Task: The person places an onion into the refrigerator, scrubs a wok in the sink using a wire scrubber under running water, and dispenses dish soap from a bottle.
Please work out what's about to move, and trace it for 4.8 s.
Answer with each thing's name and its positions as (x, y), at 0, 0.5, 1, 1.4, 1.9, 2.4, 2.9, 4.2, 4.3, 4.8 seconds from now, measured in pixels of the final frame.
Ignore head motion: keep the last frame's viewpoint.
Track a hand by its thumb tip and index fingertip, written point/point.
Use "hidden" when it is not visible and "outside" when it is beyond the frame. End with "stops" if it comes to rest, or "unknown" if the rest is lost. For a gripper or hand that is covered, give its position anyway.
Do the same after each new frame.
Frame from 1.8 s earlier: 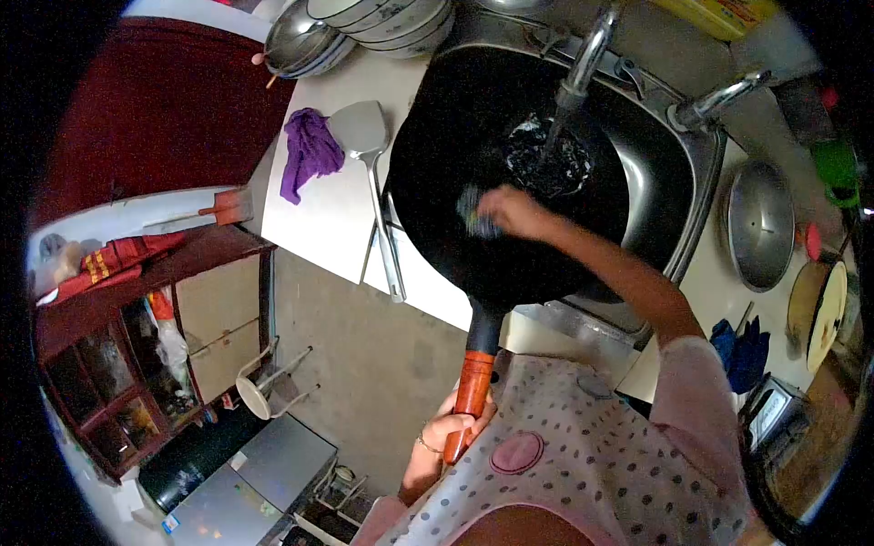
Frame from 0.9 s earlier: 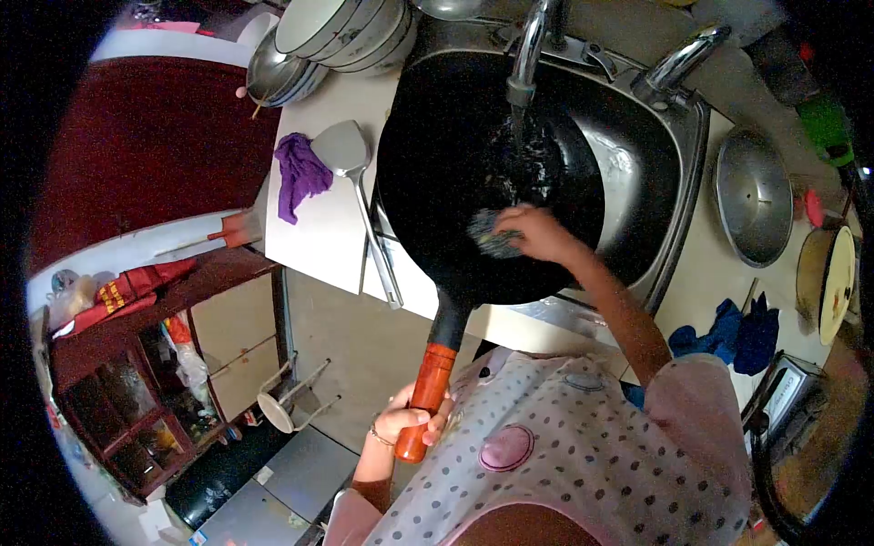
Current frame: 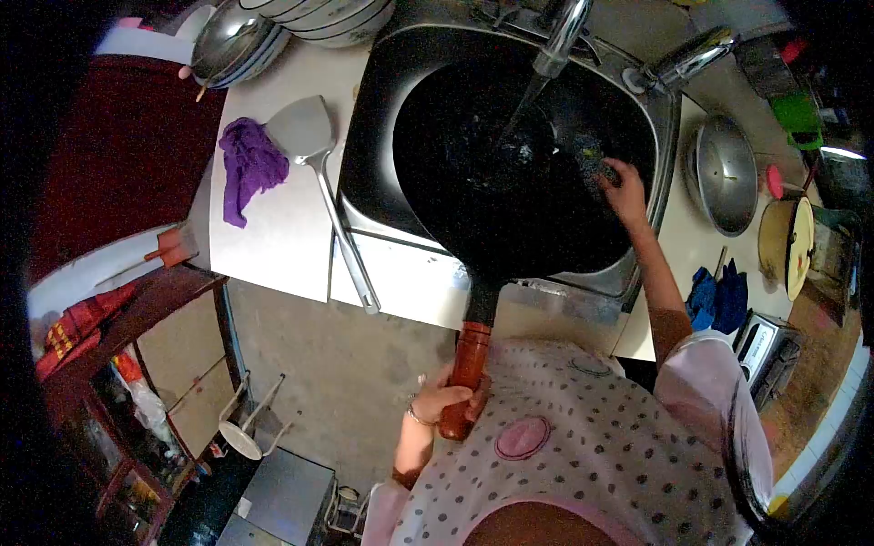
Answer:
black wok with wooden handle: (508, 171) (471, 131) (475, 155) (473, 146) (471, 153) (476, 147) (604, 213) (600, 193) (587, 194) (507, 196)
steel wire scrubber: (591, 164) (509, 194) (574, 162) (594, 120) (584, 101) (595, 226) (578, 267) (549, 250) (567, 242) (597, 261)
chrome faucet handle: (589, 44) (589, 44) (589, 44) (589, 44) (607, 61) (587, 41) stops
left hand: (465, 392)/(482, 367) (506, 470)/(484, 410) (483, 465)/(486, 429) (467, 389)/(482, 358) (475, 389)/(490, 356) (462, 388)/(475, 361) (509, 364)/(511, 368) (508, 471)/(510, 431) (486, 464)/(503, 425) (435, 427)/(468, 399)
right hand: (596, 178)/(604, 161) (504, 184)/(515, 174) (575, 151)/(585, 140) (604, 119)/(616, 104) (597, 62)/(606, 60) (605, 200)/(588, 203) (584, 256)/(565, 251) (567, 237)/(557, 228) (586, 229)/(578, 224) (608, 250)/(601, 233)

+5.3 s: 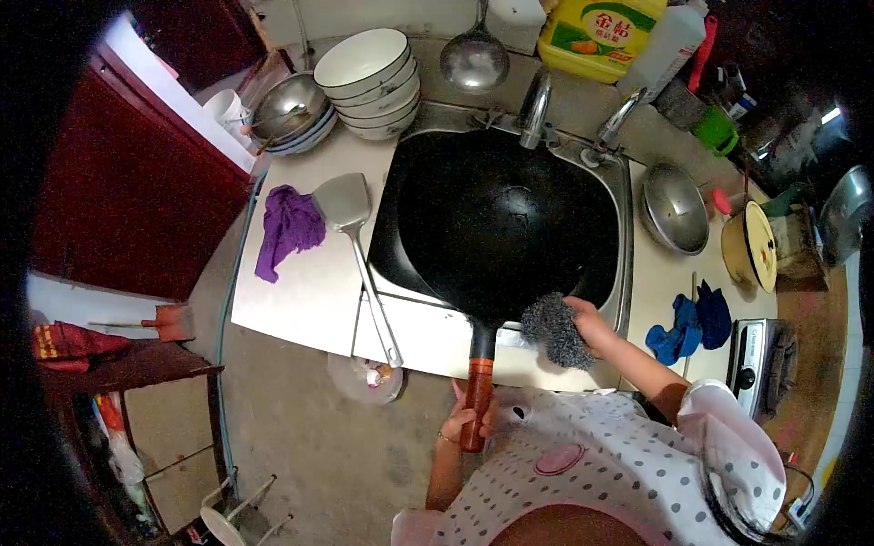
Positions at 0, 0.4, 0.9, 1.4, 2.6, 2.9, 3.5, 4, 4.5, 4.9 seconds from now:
black wok with wooden handle: (498, 225) (500, 220) (492, 226) (496, 221) (499, 224) (501, 230) (503, 228) (521, 230) stops
steel wire scrubber: (556, 329) (586, 309) (608, 273) hidden hidden hidden hidden hidden hidden hidden
left hand: (476, 408)/(488, 388) (474, 406)/(495, 390) (490, 398)/(475, 379) (499, 395)/(466, 369) (493, 368)/(477, 345) (494, 367)/(483, 343) (495, 360)/(491, 341) (686, 57)/(679, 33) (697, 41)/(679, 8) (696, 41)/(680, 7)
right hand: (558, 310)/(549, 306) (593, 292)/(580, 287) (628, 260)/(632, 257) (705, 79)/(721, 67) (720, 19)/(723, 22) (791, 78)/(776, 66) (643, 196)/(642, 186) (692, 12)/(695, 2) outside/(703, 6) (691, 9)/(698, 3)

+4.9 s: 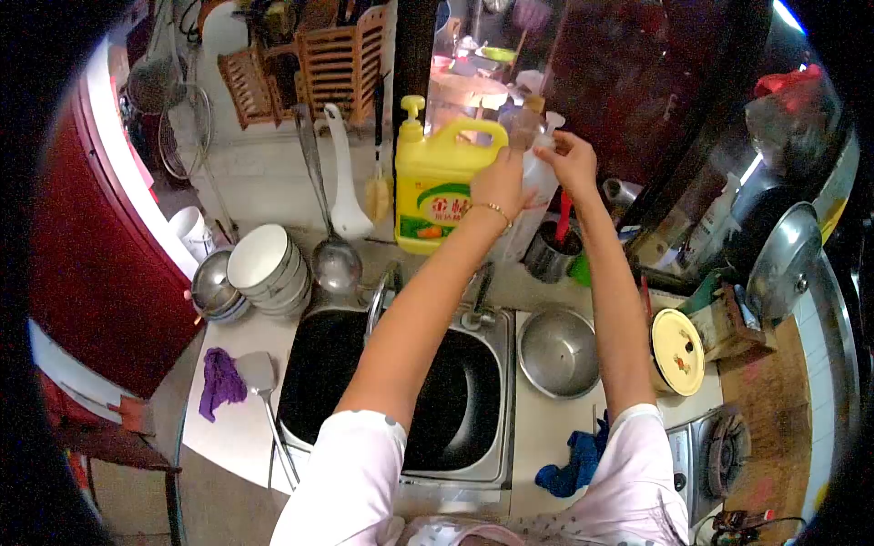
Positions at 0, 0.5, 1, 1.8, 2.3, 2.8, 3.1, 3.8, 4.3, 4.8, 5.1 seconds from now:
white pump soap bottle: (527, 205) (518, 209) (518, 209) (518, 209) (518, 209) (519, 204) (519, 203) (537, 212) (558, 318) (490, 450) (447, 456)
left hand: (535, 193)/(517, 156) (471, 209)/(468, 186) (350, 452)/(320, 425) (295, 484)/(285, 479) (333, 485)/(324, 479) (343, 485)/(335, 478) (350, 473)/(343, 466) (358, 464)/(349, 453) (448, 438)/(437, 388) (447, 525)/(468, 469) (435, 514)/(419, 484)
right hand: (533, 151)/(549, 134) (542, 164)/(568, 146) (383, 421)/(336, 427) (405, 430)/(406, 416) (515, 196)/(558, 153) (508, 188)/(557, 152) (508, 192)/(553, 150) (540, 213)/(558, 154) (584, 357)/(613, 217) (527, 432)/(472, 362) (447, 398)/(471, 347)

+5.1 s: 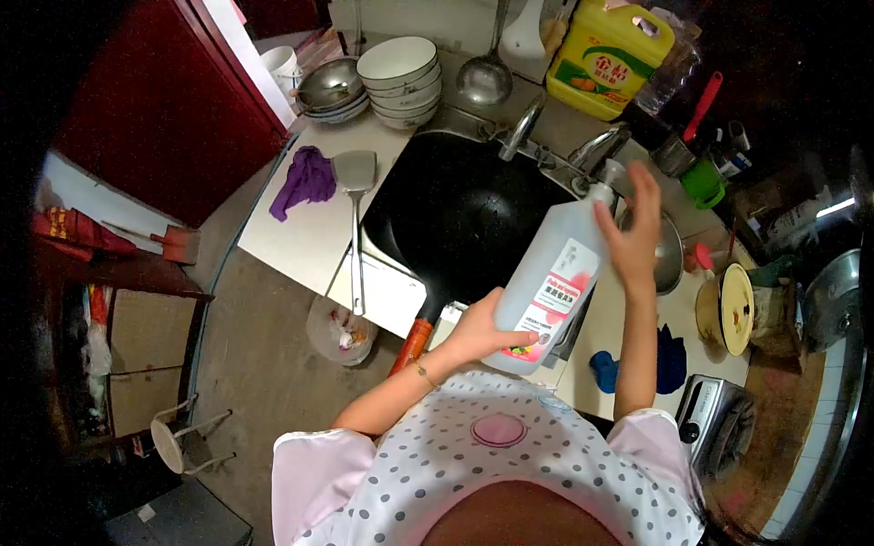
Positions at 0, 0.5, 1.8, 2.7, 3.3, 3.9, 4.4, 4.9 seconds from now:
white pump soap bottle: (552, 284) (545, 298) (521, 299) (542, 292) (635, 350) stops
left hand: (536, 333)/(521, 301) (524, 353)/(508, 325) (502, 347)/(493, 329) (521, 350)/(508, 322) (592, 370)/(603, 329) (446, 288)/(432, 264) (471, 295)/(466, 275) (423, 296)/(420, 274)
right hand: (604, 200)/(638, 162) (563, 176)/(583, 179) (530, 195)/(540, 202) (561, 250)/(594, 224) (633, 347)/(678, 343) (630, 363)/(682, 355) (547, 315)/(544, 303) (527, 268)/(525, 266)

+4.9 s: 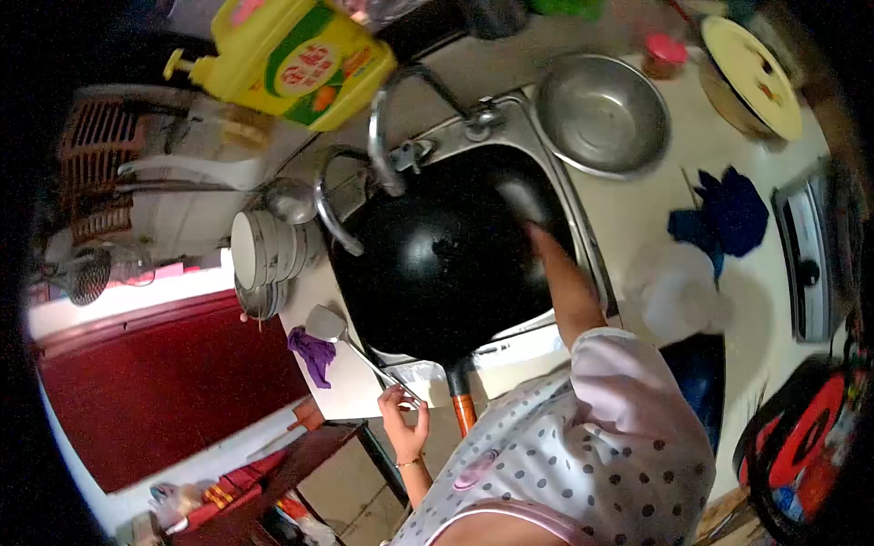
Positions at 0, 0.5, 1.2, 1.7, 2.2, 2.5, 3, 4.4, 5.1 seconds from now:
black wok with wooden handle: (430, 270) (430, 270) (430, 270) (430, 270) (430, 270) (440, 262) (439, 263) (448, 257) (445, 256)
steel wire scrubber: hidden hidden hidden (539, 225) (475, 220) (446, 276) (435, 258) (446, 299) (400, 230)
left hand: (421, 402)/(403, 392) (415, 407)/(398, 399) (402, 405)/(394, 395) (405, 417)/(399, 408) (416, 390)/(408, 384) (438, 385)/(423, 384) (459, 386)/(445, 388) (464, 383)/(448, 377) (469, 380)/(449, 374)
right hand: (522, 234)/(521, 231) (513, 221)/(515, 219) (516, 204)/(518, 207) (531, 204)/(535, 210) (492, 215)/(489, 212) (451, 267)/(454, 248) (447, 267)/(425, 252) (457, 288)/(441, 292) (420, 232)/(400, 233)

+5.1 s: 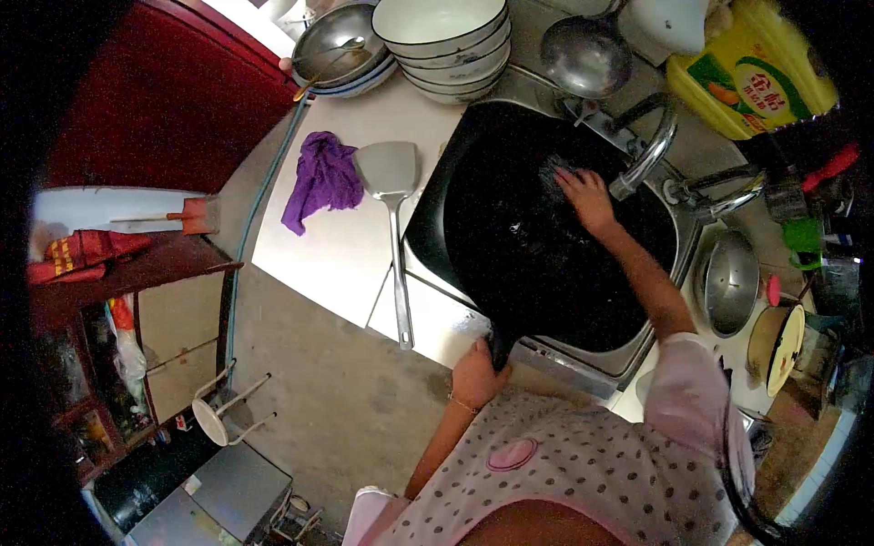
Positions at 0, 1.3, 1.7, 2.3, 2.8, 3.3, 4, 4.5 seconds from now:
steel wire scrubber: (557, 177) (512, 280) (519, 280) (519, 306) (491, 281) (465, 230) (554, 148) (555, 138)
right hand: (572, 200)/(555, 180) (533, 284)/(530, 262) (532, 291)/(528, 269) (542, 322)/(536, 298) (512, 296)/(504, 273) (489, 244)/(482, 222) (548, 168)/(551, 155) (523, 155)/(532, 136)

